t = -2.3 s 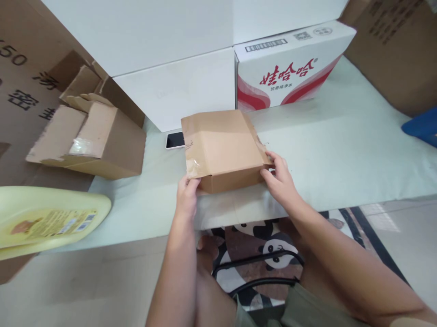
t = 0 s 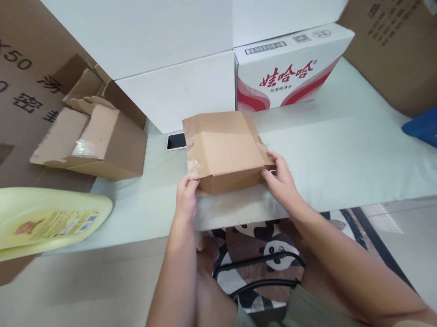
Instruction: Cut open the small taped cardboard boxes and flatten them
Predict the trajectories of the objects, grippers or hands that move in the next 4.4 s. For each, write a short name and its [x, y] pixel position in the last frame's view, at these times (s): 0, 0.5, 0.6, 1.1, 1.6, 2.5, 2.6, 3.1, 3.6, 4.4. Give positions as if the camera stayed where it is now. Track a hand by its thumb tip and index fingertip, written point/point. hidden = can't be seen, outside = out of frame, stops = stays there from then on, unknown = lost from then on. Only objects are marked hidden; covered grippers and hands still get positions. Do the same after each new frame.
right hand: [262, 170]/[265, 152] [259, 172]/[264, 153] [258, 173]/[263, 153] [257, 174]/[263, 153] [256, 174]/[263, 153] [255, 177]/[262, 154] stops

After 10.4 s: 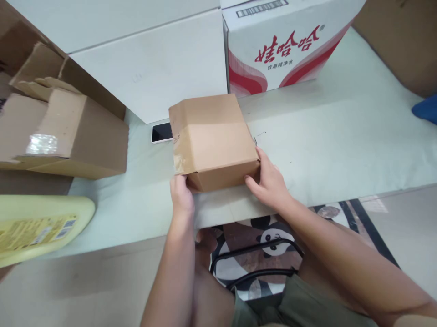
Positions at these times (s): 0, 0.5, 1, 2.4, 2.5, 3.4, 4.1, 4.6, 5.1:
small brown cardboard box: [212, 142] [212, 142] [214, 141] [217, 142] [218, 143] [221, 139] [229, 139] [222, 163] [215, 184]
right hand: [246, 175]/[252, 146] [247, 176]/[252, 145] [251, 169]/[257, 143] [265, 160]/[262, 149] [264, 162]/[261, 151] [256, 167]/[252, 149] [251, 170]/[254, 163] [282, 153]/[269, 150] [289, 144]/[272, 152]

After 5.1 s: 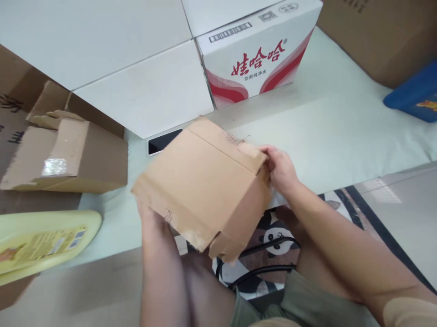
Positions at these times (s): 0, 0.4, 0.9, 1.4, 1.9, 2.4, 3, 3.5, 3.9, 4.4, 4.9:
small brown cardboard box: [203, 188] [196, 171] [246, 141] [382, 26] [328, 17] stops
small taped cardboard box: [70, 155] [70, 155] [70, 155] [70, 155] [70, 155] [70, 155] [123, 172] [206, 188] [209, 194] [158, 178] [198, 181]
right hand: [262, 147]/[252, 154] [268, 146]/[260, 149] [283, 149]/[282, 143] [384, 63]/[381, 80] [272, 99]/[271, 94] [119, 176]/[102, 157] [99, 205]/[104, 201] [214, 200]/[206, 174] [220, 213]/[206, 191] [219, 221]/[202, 194] [222, 202]/[211, 195]

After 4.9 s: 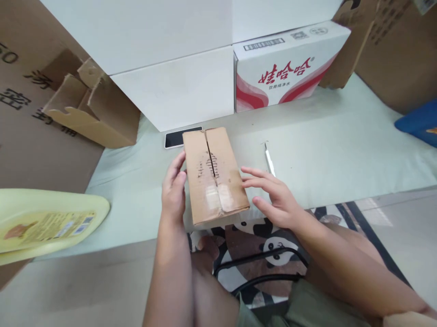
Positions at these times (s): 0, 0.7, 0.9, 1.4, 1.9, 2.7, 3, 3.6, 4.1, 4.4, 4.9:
white utility knife: [270, 161] [270, 161] [268, 160] [275, 171] [268, 186] [258, 210] [264, 217] [269, 192] [257, 173] [254, 170] [251, 177]
left hand: [185, 169]/[184, 152] [195, 185]/[199, 182] [193, 181]/[199, 177] [201, 173]/[209, 170] stops
right hand: [252, 197]/[241, 188] [255, 181]/[249, 173] [266, 177]/[264, 163] [271, 193]/[277, 175] unknown

